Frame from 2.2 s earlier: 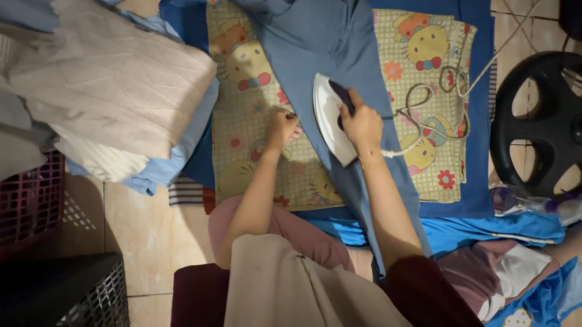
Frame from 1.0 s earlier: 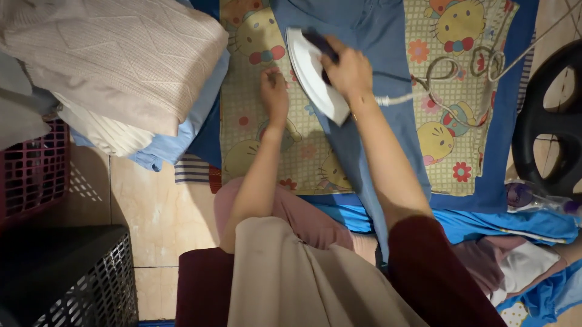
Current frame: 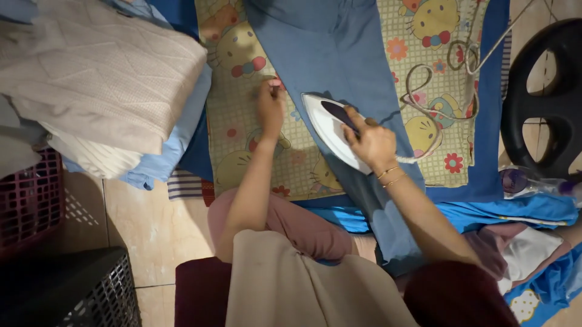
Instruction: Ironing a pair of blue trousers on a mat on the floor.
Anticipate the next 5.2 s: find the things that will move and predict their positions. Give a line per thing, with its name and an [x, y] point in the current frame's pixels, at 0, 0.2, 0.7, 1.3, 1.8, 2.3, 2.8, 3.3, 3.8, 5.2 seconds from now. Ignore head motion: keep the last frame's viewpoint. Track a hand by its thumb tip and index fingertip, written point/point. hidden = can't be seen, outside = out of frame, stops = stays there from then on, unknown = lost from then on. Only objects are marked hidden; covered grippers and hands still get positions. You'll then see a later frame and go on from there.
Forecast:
white and purple iron: [339, 131] [369, 102] [361, 104] [356, 100] [354, 103] [367, 86] [355, 76] [386, 122] [412, 139] [452, 110]
blue trousers: [332, 74] [332, 74] [332, 74] [332, 74] [332, 74] [332, 74] [332, 74] [332, 74] [332, 74] [401, 73]
left hand: [281, 90]/[278, 84] [294, 96]/[290, 84] [321, 119]/[312, 87] [321, 120]/[308, 84] [322, 119]/[307, 82] [322, 116]/[304, 82] [302, 102]/[288, 77] [303, 97]/[284, 73] [302, 97]/[284, 72] [348, 120]/[328, 98]
right hand: [345, 124]/[350, 103] [376, 90]/[386, 73] [369, 91]/[380, 75] [362, 86]/[372, 70] [362, 88]/[375, 70] [376, 68]/[390, 52] [360, 64]/[370, 46] [392, 116]/[402, 99] [424, 135]/[436, 118] [420, 165]/[432, 157]

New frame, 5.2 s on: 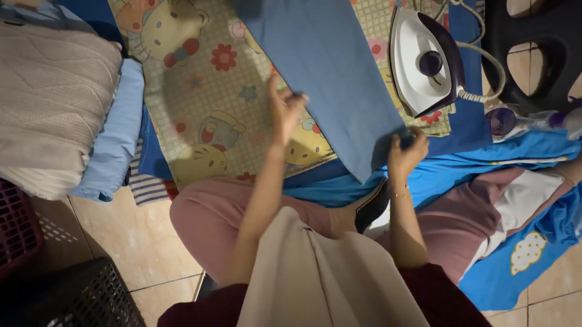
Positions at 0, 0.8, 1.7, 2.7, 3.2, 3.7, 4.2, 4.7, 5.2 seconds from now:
white and purple iron: [424, 64] [419, 63] [313, 63] [348, 87] [341, 99] [336, 81] [378, 118] [366, 157] [357, 136]
blue trousers: [314, 45] [307, 56] [320, 52] stops
left hand: [305, 96]/[280, 73] [344, 165]/[344, 149] [268, 96]/[265, 84] [267, 97]/[264, 82] [267, 98]/[265, 83] [268, 99]/[266, 84] [267, 101]/[266, 85] [267, 100]/[266, 86] [277, 101]/[278, 89]
right hand: [394, 133]/[405, 123] [432, 78]/[460, 48] [338, 55]/[337, 38] [377, 85]/[376, 73] [364, 95]/[365, 82] [363, 83]/[363, 70] [406, 123]/[406, 111] [385, 166]/[380, 152] [376, 139]/[378, 134]

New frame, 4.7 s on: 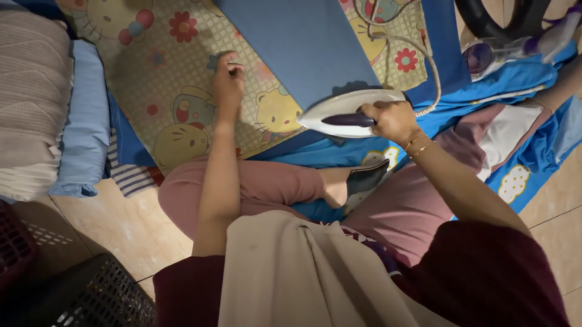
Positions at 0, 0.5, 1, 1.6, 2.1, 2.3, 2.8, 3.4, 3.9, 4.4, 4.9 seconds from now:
white and purple iron: [351, 115] [338, 95] outside outside outside [269, 32] [347, 95] [365, 111] [351, 92] [350, 10] [351, 94]
left hand: [238, 69]/[235, 54] [250, 69]/[248, 56] [247, 62]/[242, 46] [244, 55]/[238, 37] [242, 53]/[236, 35] [238, 53]/[233, 35] [242, 56]/[238, 41] stops
right hand: [371, 121]/[364, 106] [358, 94]/[360, 87] outside outside outside [295, 23]/[288, 2] [371, 91]/[372, 80] [377, 119]/[374, 106] [369, 87]/[377, 77] [371, 9]/outside [369, 97]/[370, 86]

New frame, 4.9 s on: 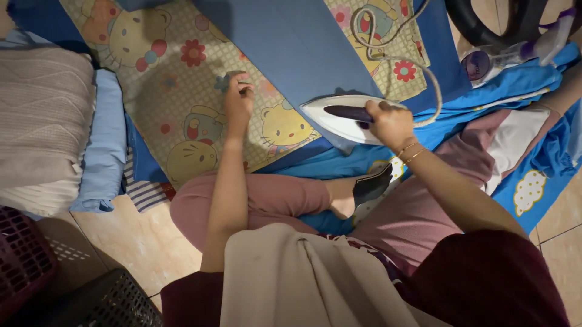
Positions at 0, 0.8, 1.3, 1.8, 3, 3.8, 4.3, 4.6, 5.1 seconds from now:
white and purple iron: [348, 117] outside [384, 38] stops
blue trousers: [284, 32] [284, 32] [293, 44] [299, 84] [296, 77] [301, 97] [298, 99] [292, 87] [297, 96]
left hand: [250, 88]/[248, 76] [251, 90]/[248, 77] [248, 92]/[245, 79] [243, 94]/[228, 82] unknown
right hand: [370, 117]/[370, 107] [370, 20]/[371, 4] [406, 143]/[406, 128] [477, 220]/[478, 208] [484, 203]/[495, 196] [437, 210]/[441, 188] [451, 212]/[448, 204] [459, 200]/[448, 193] [460, 207]/[450, 200]

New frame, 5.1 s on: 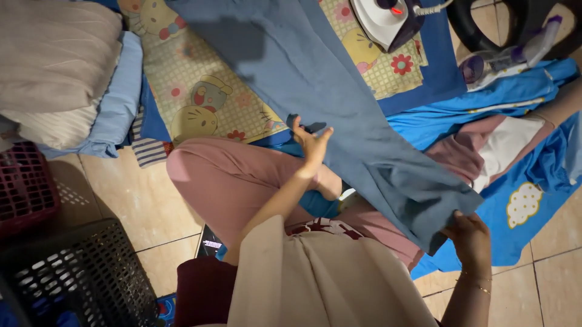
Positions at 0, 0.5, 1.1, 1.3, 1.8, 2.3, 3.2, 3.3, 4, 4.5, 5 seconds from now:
blue trousers: [314, 77] [312, 80] [315, 85] [317, 86] [320, 90] [325, 89] [308, 64] [312, 64] [282, 41] [279, 34] [276, 38]
left hand: [333, 130]/[303, 117] [413, 201]/[406, 175] [433, 266]/[436, 257] [430, 262]/[435, 256] [411, 230]/[410, 218] [311, 104]/[284, 109] [249, 42]/[240, 36] [236, 28]/[227, 24] [221, 19]/[213, 17] [222, 24]/[201, 12] [222, 22]/[198, 9]
right hand: [462, 211]/[453, 204] [439, 192]/[433, 188] [477, 205]/[489, 205] [488, 208]/[494, 214] [490, 206]/[498, 208] [471, 209]/[469, 213] [419, 113]/[421, 102] [378, 52]/[375, 45] outside outside outside

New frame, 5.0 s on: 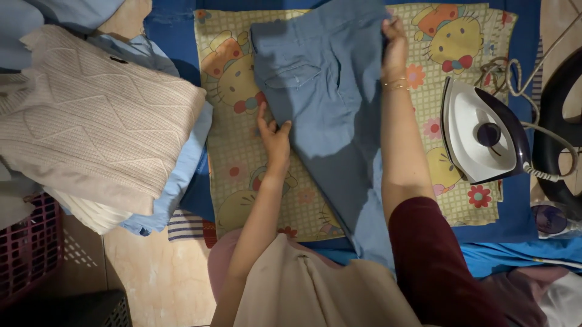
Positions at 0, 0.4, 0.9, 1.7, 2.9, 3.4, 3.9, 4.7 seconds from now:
blue trousers: [342, 150] [345, 149] [353, 154] [355, 155] [350, 158] [356, 163] [357, 171] [368, 180]
left hand: [289, 121]/[265, 101] [292, 124]/[287, 107] [295, 126]/[287, 108] [296, 130]/[285, 110] [295, 131]/[284, 109] [299, 137]/[281, 113] [318, 166]/[296, 148] [365, 226]/[338, 207]
right hand: [386, 19]/[383, 13] [394, 25]/[393, 36] [394, 101]/[392, 104] [408, 133]/[412, 135] [402, 125]/[401, 125] [409, 151]/[407, 156] [407, 183]/[405, 186] [440, 292]/[446, 277]

